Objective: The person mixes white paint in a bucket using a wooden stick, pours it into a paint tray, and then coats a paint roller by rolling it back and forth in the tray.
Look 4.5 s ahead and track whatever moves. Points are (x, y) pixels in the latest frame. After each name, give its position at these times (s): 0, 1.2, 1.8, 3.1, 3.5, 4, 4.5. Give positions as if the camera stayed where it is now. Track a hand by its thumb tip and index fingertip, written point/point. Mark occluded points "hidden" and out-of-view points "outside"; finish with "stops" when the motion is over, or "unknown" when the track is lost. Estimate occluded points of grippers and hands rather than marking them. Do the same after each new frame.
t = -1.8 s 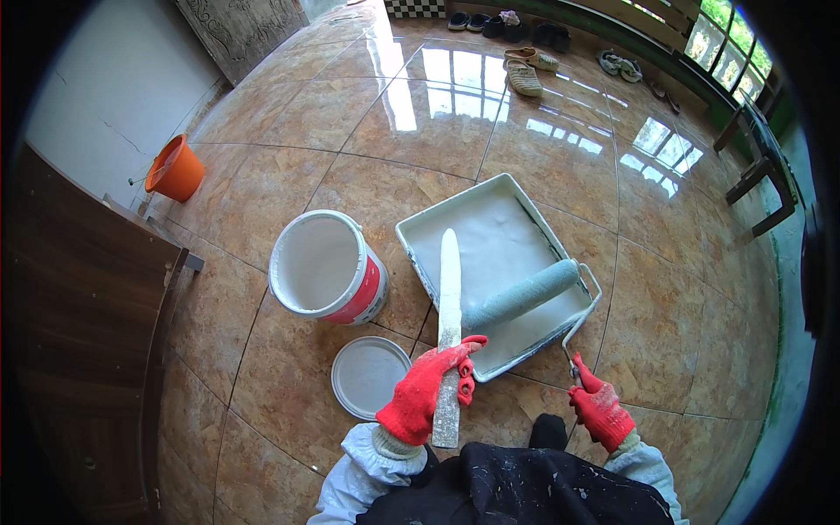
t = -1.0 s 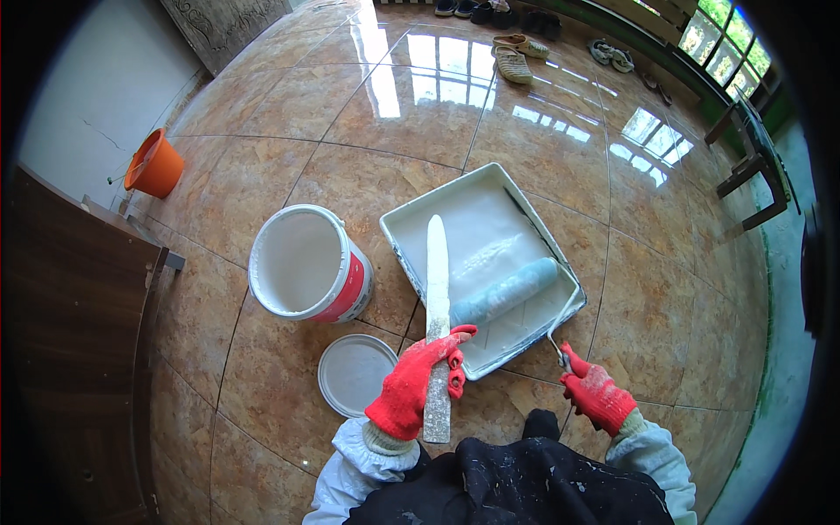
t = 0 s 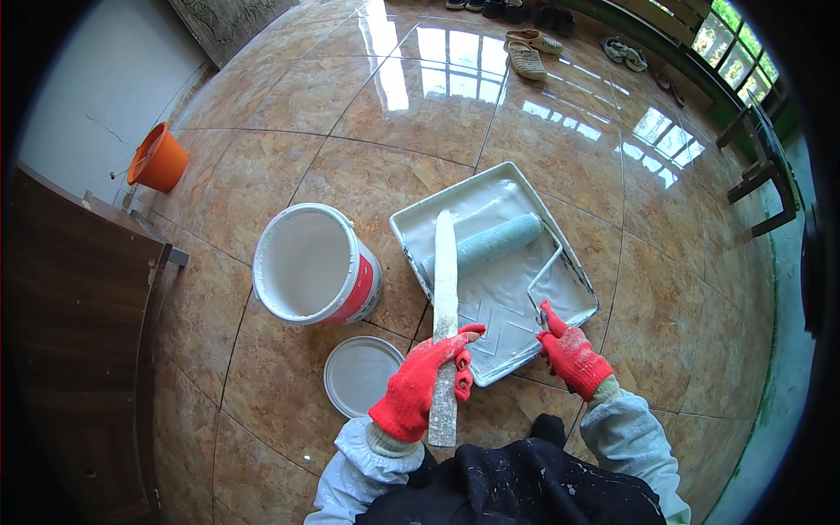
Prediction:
paint-covered wooden stick: (445, 327) (505, 334) (523, 306) (536, 294) (542, 306) (535, 297) (534, 301)
light blue paint roller: (486, 247) (511, 302) stops
left hand: (457, 340)/(477, 333) (520, 344)/(532, 340) (537, 362)/(542, 355) (257, 309)/(263, 304) (397, 368)/(409, 358) (572, 375)/(584, 376) (576, 378)/(578, 389)
right hand: (540, 339)/(544, 306) (574, 406)/(578, 372) (558, 375)/(564, 327) (596, 335)/(572, 348) (590, 361)/(572, 355) (572, 359)/(560, 342) (576, 367)/(566, 355)

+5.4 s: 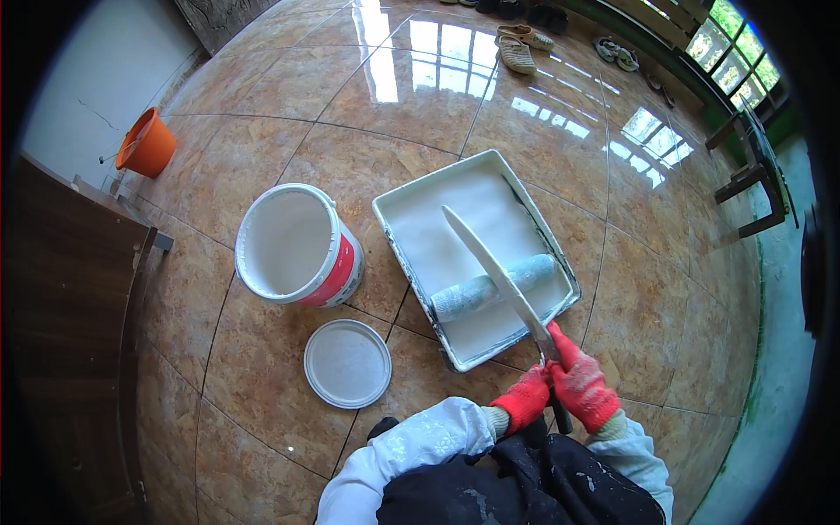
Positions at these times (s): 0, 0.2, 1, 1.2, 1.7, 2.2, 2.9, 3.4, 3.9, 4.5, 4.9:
paint-covered wooden stick: (508, 286) (509, 293) (538, 293) (533, 277) (573, 347) (553, 295) (566, 339) (556, 317) (579, 310) (559, 276) (556, 274)
light blue paint roller: (495, 287) (498, 291) (496, 289) (501, 288) (496, 292) (498, 291) (495, 290) (495, 282) (488, 283) (465, 236) (475, 251)
left hand: (558, 373)/(559, 374) (561, 375)/(562, 378) (553, 368)/(558, 370) (558, 371)/(560, 376) (558, 372)/(562, 370) (556, 372)/(561, 372) (555, 371)/(561, 371) (553, 368)/(558, 371) (553, 368)/(557, 364) (539, 308)/(547, 312) (546, 320)/(555, 324)
right hand: (555, 367)/(557, 330) (565, 384)/(565, 337) (588, 384)/(590, 352) (571, 360)/(576, 322) (613, 446)/(617, 408) (587, 362)/(580, 345) (608, 414)/(597, 402) (586, 425)/(589, 388) (623, 417)/(630, 365) (602, 375)/(605, 328) (604, 373)/(606, 324)

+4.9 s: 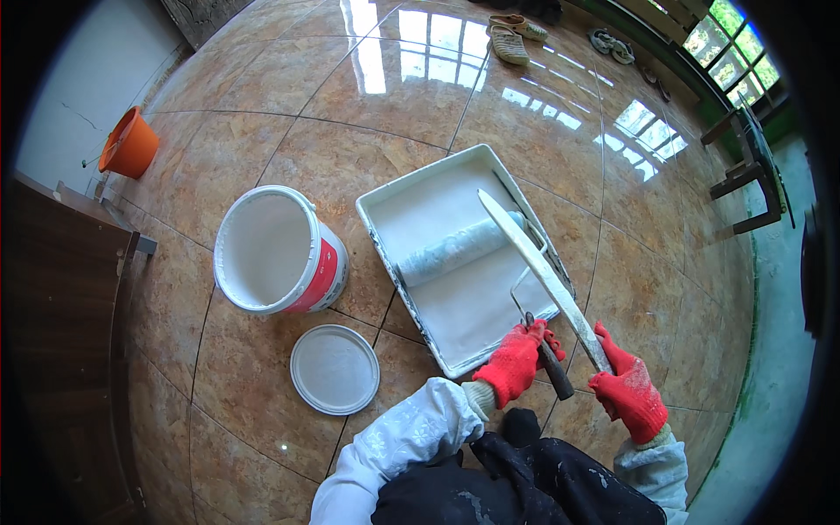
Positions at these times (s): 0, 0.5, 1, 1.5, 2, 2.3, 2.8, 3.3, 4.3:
paint-covered wooden stick: (547, 277) (535, 322) (557, 292) (519, 284) (518, 228) (514, 216) (500, 245) (488, 245) (513, 287)
light blue paint roller: (461, 249) (470, 269) (467, 255) (460, 246) (456, 240) (459, 237) (450, 226) (446, 221) (460, 247)
left hand: (536, 323)/(545, 326) (549, 348)/(556, 351) (546, 335)/(554, 338) (537, 319)/(545, 326) (536, 310)/(543, 315) (538, 305)/(545, 311) (530, 287)/(537, 297) (522, 277)/(530, 286) (542, 315)/(551, 322)
right hand: (597, 381)/(599, 329) (590, 409)/(600, 352) (589, 393)/(604, 337) (585, 362)/(587, 308) (590, 264)/(584, 231) (585, 243)/(583, 215) (576, 307)/(576, 252) (562, 307)/(564, 252) (588, 366)/(593, 306)

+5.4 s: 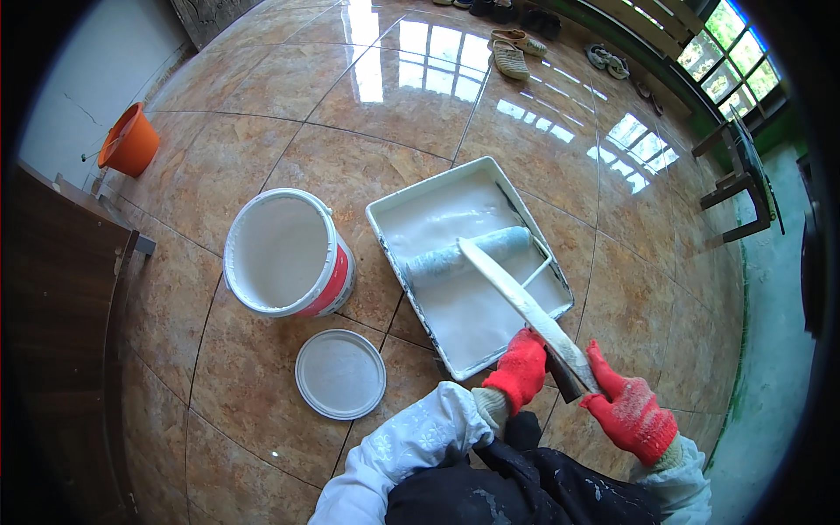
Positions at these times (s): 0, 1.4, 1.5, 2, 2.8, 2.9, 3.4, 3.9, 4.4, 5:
paint-covered wooden stick: (532, 311) (551, 294) (521, 289) (510, 244) (523, 308) (525, 313) (533, 315) (536, 316) (524, 308) (531, 282)
light blue paint roller: (467, 256) (469, 260) (462, 252) (450, 229) (472, 261) (474, 272) (476, 281) (478, 276) stops
left hand: (547, 335)/(551, 332) (543, 329)/(556, 338) (534, 314)/(547, 323) (512, 275)/(530, 284) (550, 362)/(550, 345) (555, 374)/(554, 358) (540, 361)/(547, 369) (542, 374)/(543, 382) (518, 406)/(518, 397) (239, 262)/(236, 267)
right hand: (588, 399)/(598, 340) (592, 383)/(603, 328) (586, 366)/(591, 311) (557, 292)/(562, 251) (575, 390)/(580, 348) (574, 396)/(580, 355) (576, 397)/(584, 352) (576, 401)/(584, 360) (565, 395)/(573, 351) (585, 376)/(576, 352)

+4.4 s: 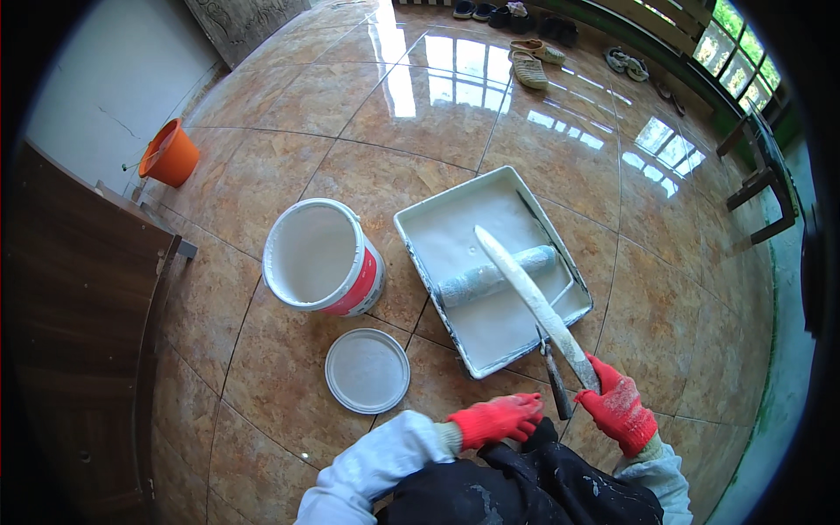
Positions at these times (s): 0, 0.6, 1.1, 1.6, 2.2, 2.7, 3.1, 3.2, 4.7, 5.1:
paint-covered wooden stick: (542, 310) (550, 284) (554, 288) (445, 244) (464, 267) (457, 305) (458, 278) (458, 273) (543, 239) (547, 230)
white paint bucket with red label: (323, 259) (324, 258) (350, 241) (380, 244) (376, 256) (372, 254) (384, 230) (383, 227) (381, 218) (381, 218)
left hand: (534, 406)/(538, 399) (279, 263)/(277, 268) (305, 235)/(292, 225) (343, 223)/(330, 204) (369, 239)/(358, 210) (372, 231)/(362, 207) (353, 207)/(337, 198) (349, 206)/(332, 198) (339, 202)/(321, 198) (341, 201)/(321, 198)
right hand: (580, 395)/(590, 353) (600, 377)/(594, 354) (621, 380)/(608, 369) (559, 276)/(521, 235) (530, 276)/(493, 244) (529, 317)/(510, 297) (549, 311)/(530, 285) (552, 308)/(532, 282) (640, 277)/(618, 251) (648, 275)/(628, 248)

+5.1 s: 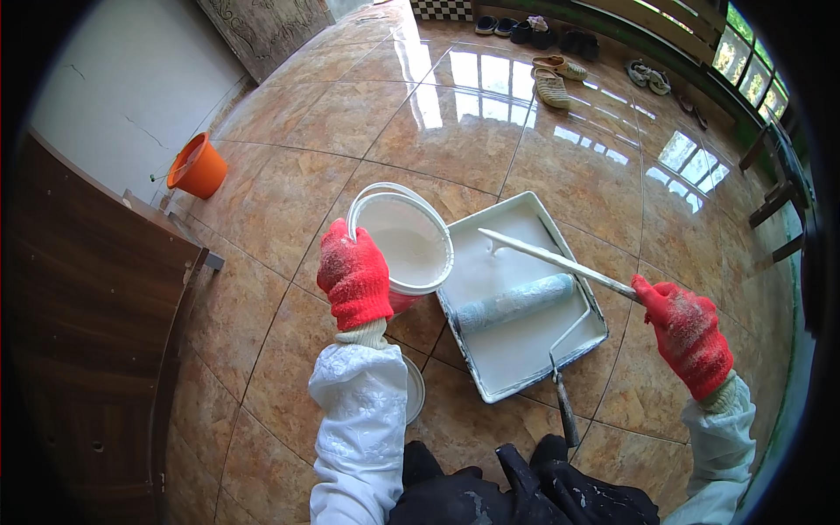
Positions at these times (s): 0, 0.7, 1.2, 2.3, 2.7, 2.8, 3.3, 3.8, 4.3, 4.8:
paint-covered wooden stick: (560, 262) (560, 277) (556, 267) (582, 283) (581, 285) (581, 283) (480, 263) (432, 237) (485, 289) (479, 302)
white paint bucket with red label: (398, 248) (396, 249) (394, 249) (396, 250) (398, 250) (398, 251) (398, 256) (394, 269) (394, 274) (392, 264)
left hand: (360, 230)/(341, 225) (360, 232)/(339, 227) (357, 232)/(341, 226) (360, 235)/(339, 230) (359, 237)/(341, 230) (358, 237)/(340, 230) (362, 247)/(341, 238) (373, 272)/(354, 253) (377, 280)/(365, 253) (373, 255)/(353, 242)
right hand: (660, 308)/(639, 282) (656, 318)/(636, 294) (644, 317)/(626, 296) (654, 346)/(641, 329) (664, 346)/(648, 333) (667, 343)/(649, 331) (584, 281)/(566, 263) (515, 238)/(471, 210) (547, 284)/(516, 267) (568, 313)/(547, 296)

